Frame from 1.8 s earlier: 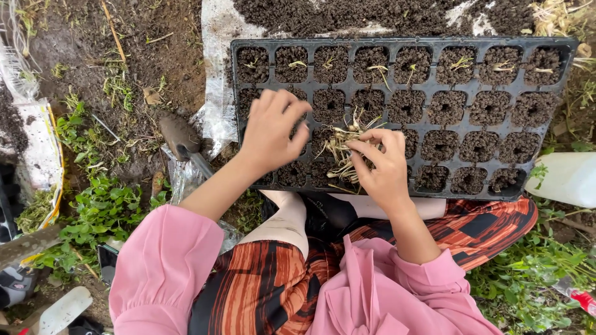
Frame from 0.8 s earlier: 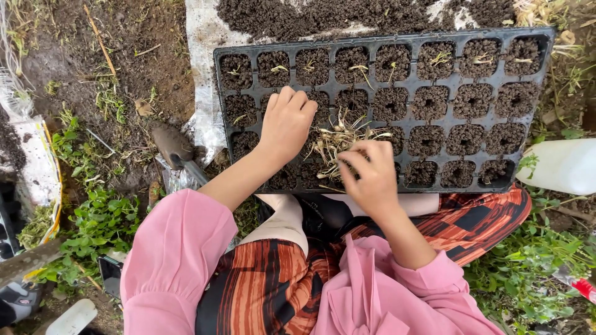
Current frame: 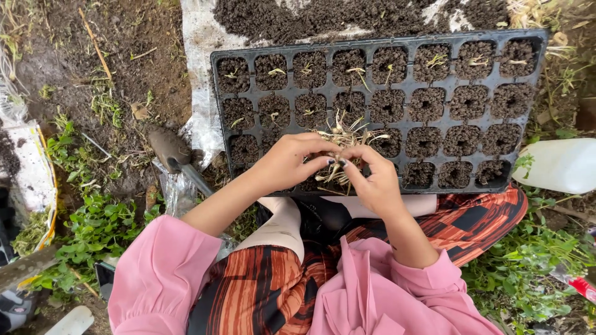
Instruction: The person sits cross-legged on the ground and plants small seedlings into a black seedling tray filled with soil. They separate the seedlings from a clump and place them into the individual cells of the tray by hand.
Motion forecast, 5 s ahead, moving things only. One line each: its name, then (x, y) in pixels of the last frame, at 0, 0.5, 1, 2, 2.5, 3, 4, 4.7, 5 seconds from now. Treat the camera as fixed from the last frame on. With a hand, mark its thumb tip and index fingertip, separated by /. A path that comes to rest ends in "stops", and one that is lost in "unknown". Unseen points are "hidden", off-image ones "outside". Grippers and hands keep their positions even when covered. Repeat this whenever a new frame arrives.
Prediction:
clump of pale seedlings: (339, 151) (339, 150) (326, 155) (344, 161) (338, 163) (333, 162) (340, 161) stops
thin pale seedling: hidden hidden hidden (349, 130) (351, 111) stops
left hand: (328, 160)/(337, 151) (327, 155)/(333, 149) (310, 154)/(314, 150) (327, 165)/(330, 159) (316, 153)/(320, 148) (323, 154)/(329, 143) (309, 143)/(316, 140) (329, 157)/(334, 150) (334, 156)/(337, 145)
right hand: (344, 165)/(341, 161) (342, 159)/(346, 148) (335, 156)/(332, 156) (364, 136)/(354, 131) (356, 109)/(350, 109) (340, 167)/(342, 137) (394, 106)/(387, 105) (344, 162)/(342, 149) (351, 155)/(345, 151)

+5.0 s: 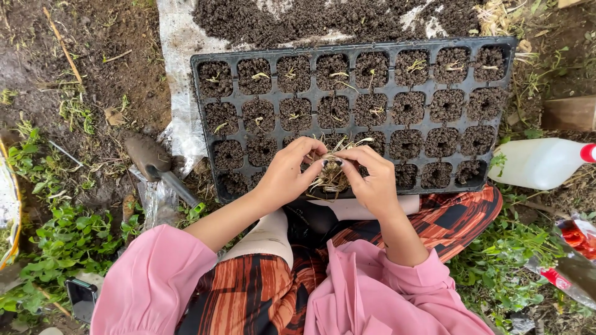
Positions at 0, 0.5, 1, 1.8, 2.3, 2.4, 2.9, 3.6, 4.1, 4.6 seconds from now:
round-bulbed seedling: (332, 158) (348, 151) (414, 111) stops
forked pale seedling: hidden hidden hidden hidden (465, 118) (462, 113) (458, 106) (464, 105) stops
left hand: (323, 161)/(325, 150) (315, 167)/(324, 153) (309, 160)/(317, 151) (326, 163)/(335, 152) (323, 164)/(330, 148) (322, 163)/(329, 147) (317, 162)/(324, 155) (318, 182)/(314, 178) (315, 183)/(312, 179) (334, 184)/(332, 183)
right hand: (339, 159)/(334, 156) (360, 151)/(355, 148) (429, 111)/(421, 108) (332, 182)/(333, 168) (474, 122)/(473, 118) (467, 115)/(470, 109) (460, 109)/(461, 110) (340, 196)/(336, 193) (351, 189)/(348, 190) (355, 173)/(355, 169)

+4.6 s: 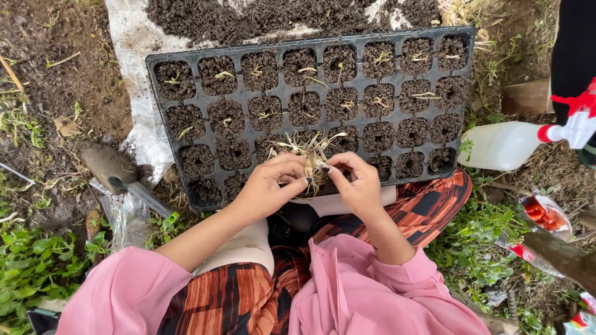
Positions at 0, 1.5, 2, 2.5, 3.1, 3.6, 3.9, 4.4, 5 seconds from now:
bent pale seedling: (321, 165) (460, 96) stops
slender pale seedling: hidden hidden (348, 159) (458, 138) (455, 127) stops
small bulbed seedling: hidden hidden hidden hidden hidden (318, 131) (329, 135) (428, 140) (419, 135)
right hand: (326, 168)/(327, 164) (329, 182)/(326, 161) (356, 159)/(353, 156) (469, 147)/(464, 140) (466, 120)/(470, 114) (327, 124)/(319, 128) (343, 132)/(338, 133) (439, 140)/(436, 134) (424, 137)/(419, 135)

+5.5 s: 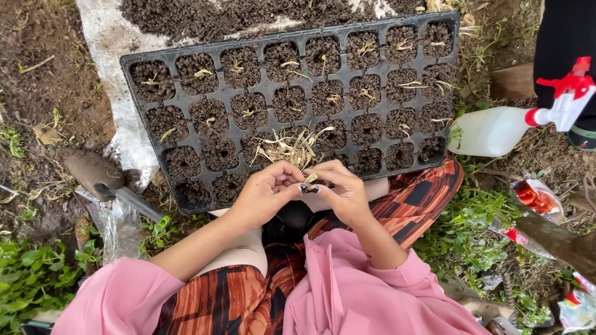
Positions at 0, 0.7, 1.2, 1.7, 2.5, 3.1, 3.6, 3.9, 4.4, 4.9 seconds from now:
clump of pale seedlings: (293, 152) (293, 152) (293, 152) (291, 153) (291, 156) (288, 159) (290, 160) (292, 166) (301, 172) (301, 176)
curved white seedling: (311, 178) (376, 134) (370, 135) stops
left hand: (301, 187)/(303, 178) (292, 183)/(296, 177) (277, 166)/(284, 155) (285, 168)/(297, 162) (284, 165)/(298, 156) (278, 164)/(287, 162) (275, 167)/(286, 165) (269, 167)/(283, 168) (289, 188)/(299, 184) (299, 187)/(307, 169)
right hand: (312, 186)/(308, 172) (387, 140)/(385, 132) (365, 134)/(370, 129) (313, 150)/(306, 151) (409, 139)/(403, 129) (311, 168)/(312, 156) (299, 163)/(300, 156) (336, 156)/(334, 153) (341, 159)/(338, 152) (325, 173)/(324, 166)

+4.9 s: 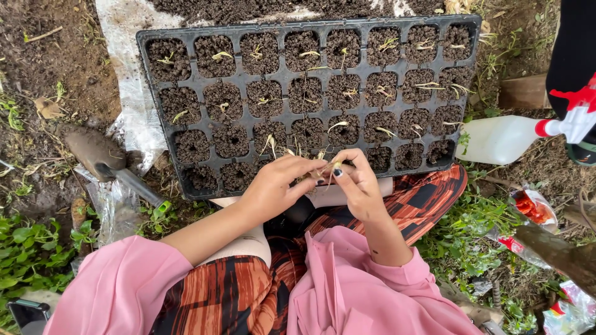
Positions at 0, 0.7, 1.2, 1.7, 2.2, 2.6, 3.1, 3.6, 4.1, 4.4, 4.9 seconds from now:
left hand: (313, 180)/(324, 162) (304, 163)/(303, 158) (313, 171)/(310, 166) (313, 174)/(319, 166) (306, 170)/(311, 161) (303, 168)/(314, 162) (308, 174)/(315, 152) (305, 175)/(314, 173) (302, 168)/(310, 165) stops
right hand: (338, 168)/(337, 161) (355, 148)/(358, 143) (333, 157)/(331, 154) (319, 176)/(318, 165) (348, 153)/(346, 154) (359, 171)/(365, 174) (328, 178)/(325, 167) (349, 169)/(348, 162) (351, 160)/(355, 154) (347, 158)/(351, 153) (347, 155)/(348, 155)

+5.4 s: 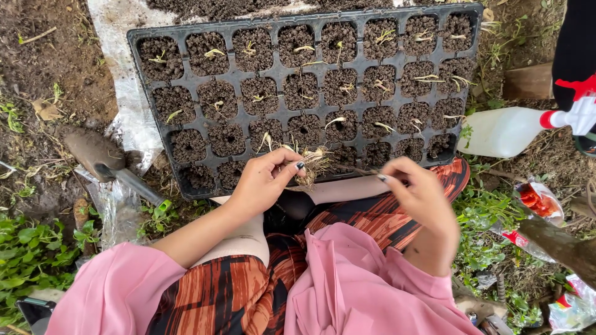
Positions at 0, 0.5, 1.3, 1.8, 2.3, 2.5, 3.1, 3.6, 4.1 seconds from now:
clump of pale seedlings: (312, 163) (321, 163) (305, 160) (307, 163) (299, 168) stops
small cream seedling: hidden hidden (344, 131) (340, 130) (332, 130) (338, 134) (336, 134) (306, 137) hidden
left hand: (297, 166)/(305, 164) (313, 173)/(323, 171) (312, 189)/(322, 179) (300, 180)/(308, 177) (267, 148)/(258, 142) (279, 157)/(262, 145) (262, 143)/(261, 146) (257, 152)/(252, 147) (255, 148)/(254, 144)
right hand: (387, 180)/(382, 175) (376, 192)/(371, 171) (354, 134)/(349, 132) (344, 128)/(341, 126) (337, 125)/(336, 130) (345, 134)/(342, 135) (346, 139)/(336, 135) (313, 138)/(308, 136) (316, 143)/(309, 134)

